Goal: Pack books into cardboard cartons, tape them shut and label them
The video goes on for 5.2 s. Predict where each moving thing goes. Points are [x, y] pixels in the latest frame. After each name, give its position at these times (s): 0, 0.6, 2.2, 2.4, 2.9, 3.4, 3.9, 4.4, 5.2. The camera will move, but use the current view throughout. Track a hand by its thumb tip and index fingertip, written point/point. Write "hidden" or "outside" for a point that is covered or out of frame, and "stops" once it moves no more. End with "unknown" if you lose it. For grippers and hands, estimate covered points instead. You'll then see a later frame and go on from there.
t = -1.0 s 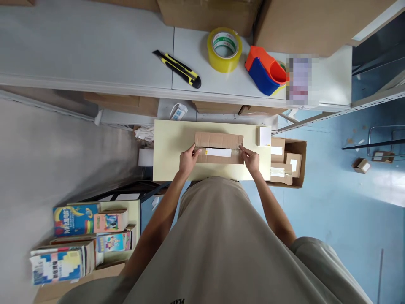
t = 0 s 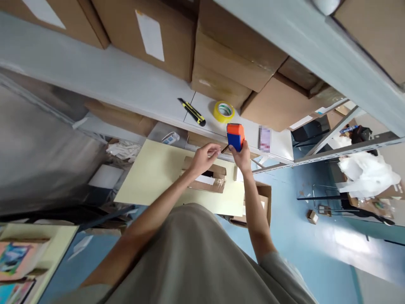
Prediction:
orange and blue tape dispenser: [235, 137] [204, 169] [194, 166] [193, 167] [193, 169] [189, 171] [206, 172] [208, 177] [235, 179]
left hand: [221, 152]/[221, 149] [193, 180]/[193, 179] [181, 166]/[179, 172] [182, 170]/[181, 173] unknown
right hand: [230, 145]/[235, 142] [193, 176]/[200, 174] [184, 166]/[201, 166] [182, 167]/[199, 166] [183, 167]/[198, 171] [176, 169]/[194, 171] [194, 172]/[210, 174] [199, 179]/[212, 174] [229, 179]/[236, 179]

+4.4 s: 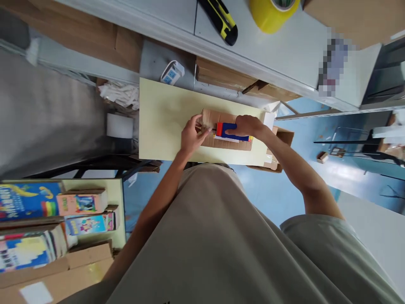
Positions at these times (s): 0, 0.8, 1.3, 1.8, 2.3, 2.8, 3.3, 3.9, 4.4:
small brown cardboard carton: [223, 131] [222, 130] [222, 130] [222, 130] [234, 131] [246, 141] [246, 141] [229, 131] [229, 130]
orange and blue tape dispenser: [232, 132] [267, 134] [272, 138] [267, 140] [262, 142] [318, 57] [306, 40] [305, 49] [305, 49]
left hand: [208, 129]/[203, 120] [198, 124]/[195, 123] [198, 123]/[194, 122] [198, 123]/[196, 123] [239, 127]/[224, 111] [293, 103]/[326, 77] [253, 105]/[259, 77] [212, 129]/[205, 128] [202, 129]/[202, 127]
right hand: [223, 137]/[236, 129] [261, 136]/[266, 135] [265, 141]/[271, 139] unknown

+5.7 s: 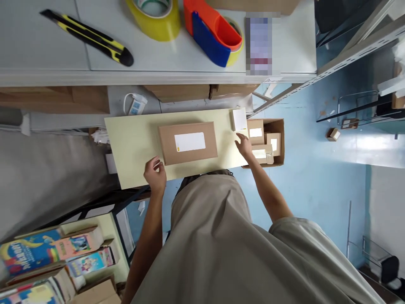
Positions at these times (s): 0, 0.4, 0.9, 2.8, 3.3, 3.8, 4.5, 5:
white label with yellow corner mark: hidden hidden hidden [239, 103] [242, 99] [253, 99] [239, 131] [208, 153]
left hand: [161, 163]/[160, 156] [191, 147]/[190, 141] [212, 142]/[212, 138] [247, 122]/[236, 114] [246, 124]/[236, 114] [244, 125]/[237, 111] [232, 143]/[228, 146] [186, 156]/[187, 154]
right hand: [236, 141]/[236, 133] [237, 132]/[234, 116] [238, 126]/[234, 126] [241, 90]/[240, 95] [244, 87]/[243, 91] [262, 93]/[255, 97] [251, 120]/[248, 128] [218, 142]/[222, 146]

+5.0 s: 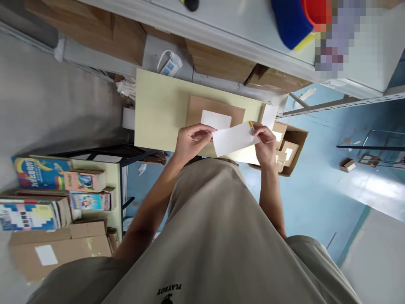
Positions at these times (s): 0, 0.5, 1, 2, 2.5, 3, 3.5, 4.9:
white label with yellow corner mark: [235, 139] [175, 123] [156, 116] [133, 124] [148, 133] [148, 130] [167, 132] [220, 128]
left hand: [214, 134]/[214, 133] [137, 138]/[151, 138] [109, 133]/[125, 138] [133, 140]/[139, 141] [139, 135]/[141, 135] unknown
right hand: [251, 132]/[251, 137] [184, 124]/[194, 120] [164, 116]/[175, 111] [141, 140]/[140, 142] [157, 143]/[153, 144] [151, 139]/[155, 141] [173, 137]/[176, 140] [238, 135]/[235, 138]

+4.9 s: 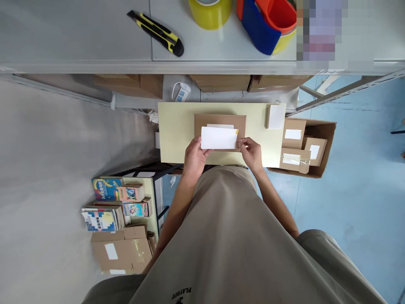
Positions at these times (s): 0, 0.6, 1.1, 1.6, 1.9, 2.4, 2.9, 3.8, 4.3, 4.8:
white label with yellow corner mark: [219, 138] [214, 142] [209, 149] [220, 131] [222, 132] stops
left hand: [200, 137]/[202, 139] [198, 142]/[199, 144] [200, 146]/[198, 149] [208, 129]/[207, 131] [209, 131]/[209, 132] stops
right hand: [238, 141]/[237, 145] [228, 144]/[230, 148] [219, 157]/[221, 161] [230, 130]/[233, 136] [231, 129]/[235, 135] [232, 133]/[235, 137] [234, 133]/[235, 136] [232, 136]/[232, 137] [217, 133]/[218, 136] [214, 134]/[215, 133]

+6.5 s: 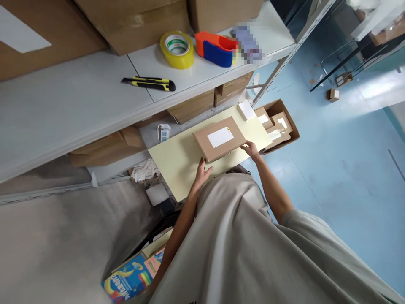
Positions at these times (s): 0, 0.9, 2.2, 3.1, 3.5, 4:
small brown cardboard carton: [219, 139] [232, 152] [285, 109] [285, 109] hidden hidden
white label with yellow corner mark: [220, 137] hidden [289, 106] [289, 106] hidden hidden
left hand: [216, 165]/[211, 156] [229, 147]/[222, 149] [292, 131]/[283, 135] [218, 221]/[217, 213] [204, 293]/[204, 275] outside
right hand: [241, 146]/[238, 143] [265, 141]/[263, 151] [299, 124]/[295, 132] [223, 179]/[219, 176] [186, 265]/[187, 249] [143, 296]/[152, 276]

